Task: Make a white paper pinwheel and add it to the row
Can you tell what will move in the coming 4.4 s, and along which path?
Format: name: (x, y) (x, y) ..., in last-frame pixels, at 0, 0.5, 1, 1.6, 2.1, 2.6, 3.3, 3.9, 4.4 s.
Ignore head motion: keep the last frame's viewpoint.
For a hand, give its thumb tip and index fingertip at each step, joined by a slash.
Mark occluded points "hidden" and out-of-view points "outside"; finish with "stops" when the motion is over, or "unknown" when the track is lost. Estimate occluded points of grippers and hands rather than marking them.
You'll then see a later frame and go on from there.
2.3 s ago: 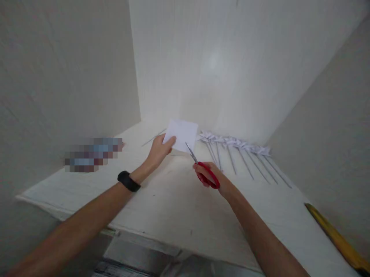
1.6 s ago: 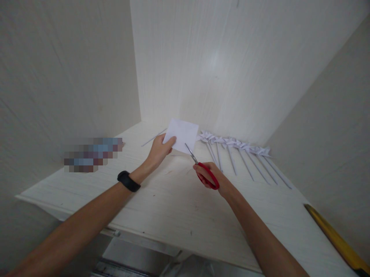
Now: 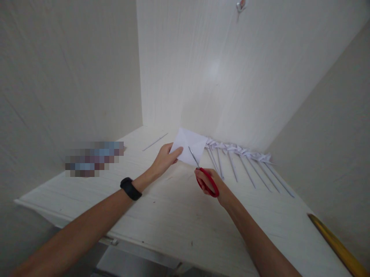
white paper square: (189, 146) (190, 146) (178, 141) (190, 164) (194, 157) (188, 141) stops
red-handled scissors: (202, 173) (202, 173) (204, 170) (210, 164) (217, 161) (216, 160) (200, 173) stops
left hand: (184, 148)/(180, 154) (184, 148)/(180, 154) (174, 141)/(168, 146) (189, 160)/(186, 161) (190, 156)/(191, 156) (183, 144)/(181, 146) (179, 142)/(178, 144) stops
right hand: (193, 170)/(200, 182) (193, 170)/(200, 183) (198, 166)/(202, 180) (200, 166)/(203, 173) (206, 162)/(210, 168) (213, 156)/(211, 168) (199, 167)/(199, 185) stops

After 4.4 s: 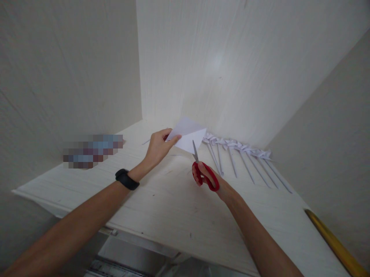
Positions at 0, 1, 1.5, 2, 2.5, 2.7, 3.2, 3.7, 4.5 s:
white paper square: (187, 134) (186, 134) (186, 133) (185, 134) (191, 140) (191, 140) (191, 140) (191, 139) (194, 155)
red-handled scissors: (201, 168) (201, 167) (201, 167) (201, 167) (202, 166) (202, 166) (202, 166) (202, 166) (215, 156)
left hand: (181, 136)/(179, 139) (180, 136)/(179, 140) (179, 136)/(178, 140) (179, 137)/(178, 141) (184, 141)/(182, 145) (184, 141)/(183, 144) (185, 141)/(184, 143) (185, 141)/(183, 144) (188, 154)/(187, 155)
right hand: (199, 161)/(197, 179) (197, 160)/(202, 177) (195, 160)/(201, 178) (194, 161)/(203, 177) (196, 159)/(201, 177) (197, 159)/(200, 176) (195, 159)/(202, 176) (195, 159)/(201, 177) (214, 150)/(210, 160)

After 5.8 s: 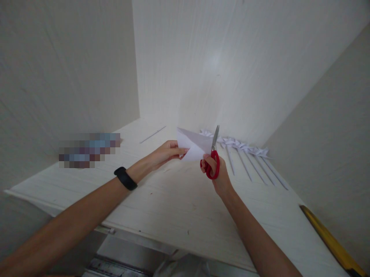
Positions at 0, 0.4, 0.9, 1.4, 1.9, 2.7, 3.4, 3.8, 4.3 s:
white paper square: (194, 145) (194, 143) (195, 143) (191, 145) (193, 145) (201, 139) (186, 131) (179, 125) (175, 123)
red-handled scissors: (213, 155) (214, 154) (213, 155) (209, 157) (210, 158) (216, 156) (211, 154) (202, 162) (197, 165)
left hand: (189, 151)/(189, 153) (190, 151)/(187, 153) (189, 148)/(190, 147) (189, 147)/(189, 145) (189, 146)/(189, 145) (191, 152)/(196, 153) (188, 144)/(181, 150) (178, 136)/(172, 146) (175, 134)/(170, 143)
right hand: (203, 154)/(206, 163) (204, 154)/(208, 160) (202, 156)/(206, 161) (199, 160)/(203, 162) (199, 159)/(203, 162) (205, 153)/(209, 159) (204, 152)/(205, 159) (196, 157)/(197, 167) (194, 161)/(192, 174)

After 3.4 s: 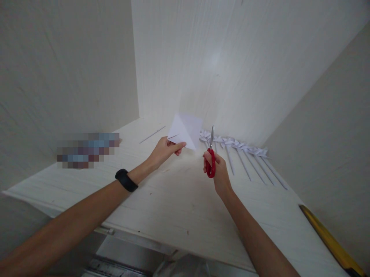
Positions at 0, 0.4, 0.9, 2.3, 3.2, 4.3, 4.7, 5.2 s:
white paper square: (186, 131) (178, 125) (175, 124) (186, 129) stops
red-handled scissors: (210, 154) (201, 162) (196, 165) stops
left hand: (187, 144)/(180, 151) (177, 136)/(172, 146) (175, 134)/(170, 143) (184, 140)/(176, 153) (184, 140)/(176, 154) (186, 144)/(178, 153) stops
right hand: (204, 152)/(205, 159) (196, 157)/(197, 167) (193, 161)/(191, 174) (197, 158)/(191, 172) (196, 158)/(194, 174) stops

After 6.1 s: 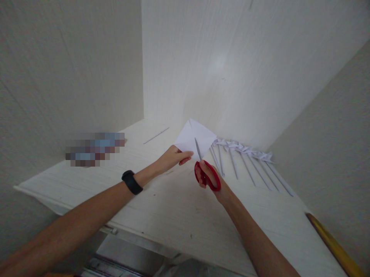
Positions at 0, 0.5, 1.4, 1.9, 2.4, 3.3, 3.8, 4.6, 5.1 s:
white paper square: (195, 139) (195, 138) (192, 138) (192, 153) (203, 150) (191, 131) (190, 132) (193, 135) (193, 135)
red-handled scissors: (203, 167) (204, 167) (202, 166) (220, 158) (226, 158) (211, 163) (199, 168) stops
left hand: (194, 152)/(183, 162) (194, 152)/(184, 161) (192, 148)/(183, 157) (181, 159)/(179, 156) (196, 161)/(191, 163) (186, 139)/(181, 145) (189, 141)/(185, 144) (192, 144)/(189, 150) (192, 144)/(190, 151)
right hand: (201, 159)/(202, 177) (199, 159)/(200, 177) (200, 160)/(200, 177) (214, 154)/(211, 160) (210, 157)/(214, 156) (210, 155)/(203, 167) (198, 162)/(194, 177) stops

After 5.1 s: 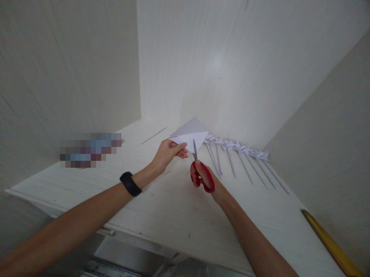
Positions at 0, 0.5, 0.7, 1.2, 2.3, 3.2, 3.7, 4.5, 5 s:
white paper square: (190, 135) (189, 133) (190, 133) (191, 141) (191, 140) (176, 128) (200, 159) (199, 156) (197, 157)
red-handled scissors: (198, 167) (199, 167) (199, 167) (198, 167) (198, 168) (195, 171) (197, 182) (199, 180) (199, 180)
left hand: (190, 143)/(188, 151) (189, 143)/(187, 149) (189, 143)/(187, 149) (192, 151)/(189, 157) (192, 152)/(189, 158) (183, 140)/(180, 143) (192, 166)/(192, 166) (192, 165)/(192, 163) (195, 161)/(198, 155)
right hand: (195, 160)/(194, 175) (194, 161)/(195, 176) (193, 161)/(196, 176) (195, 159)/(194, 175) (193, 162)/(194, 177) (188, 168)/(194, 179) (196, 171)/(191, 166) (212, 153)/(201, 159) (205, 157)/(203, 158)

